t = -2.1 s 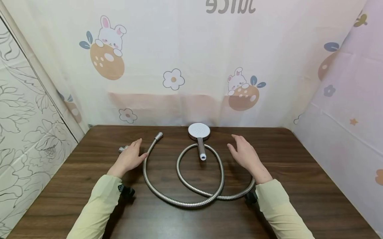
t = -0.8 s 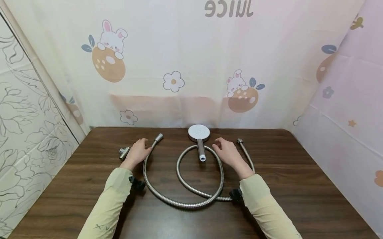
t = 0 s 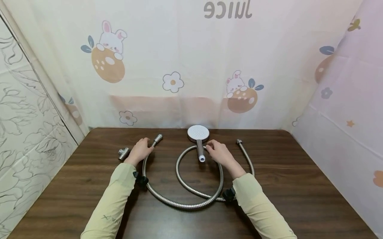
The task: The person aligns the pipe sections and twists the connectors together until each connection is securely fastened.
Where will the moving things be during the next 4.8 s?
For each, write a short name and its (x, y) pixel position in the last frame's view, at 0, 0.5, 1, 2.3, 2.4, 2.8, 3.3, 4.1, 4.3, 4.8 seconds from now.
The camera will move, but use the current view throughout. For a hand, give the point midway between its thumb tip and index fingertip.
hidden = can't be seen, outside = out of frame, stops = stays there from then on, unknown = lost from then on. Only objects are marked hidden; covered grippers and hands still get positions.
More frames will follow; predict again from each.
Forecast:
flexible metal shower hose: (203, 204) (203, 204) (203, 204) (202, 207) (203, 207) (203, 209) (204, 211) (204, 213) stops
left hand: (156, 144) (158, 142) (160, 142) (160, 142) (161, 142) (163, 141) (166, 138) (171, 138) (172, 139) (175, 141)
right hand: (212, 146) (209, 148) (207, 147) (203, 150) (202, 149) (200, 149) (199, 147) (198, 145) stops

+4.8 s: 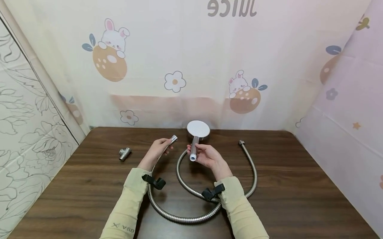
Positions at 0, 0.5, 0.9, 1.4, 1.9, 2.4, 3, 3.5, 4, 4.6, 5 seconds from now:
chrome handheld shower head: (197, 135) (200, 131) (203, 128) (206, 125) (209, 124) (212, 119) (214, 116) (216, 113) (215, 112) (215, 109) (214, 108)
flexible metal shower hose: (205, 218) (208, 220) (209, 221) (210, 221) (211, 222) (213, 224) (213, 225) stops
left hand: (177, 141) (181, 142) (185, 142) (186, 142) (187, 143) (187, 143) (190, 144) stops
right hand: (198, 145) (198, 141) (200, 138) (202, 136) (205, 133) (207, 129) (209, 124) (210, 122) (209, 121) (208, 120) (207, 118)

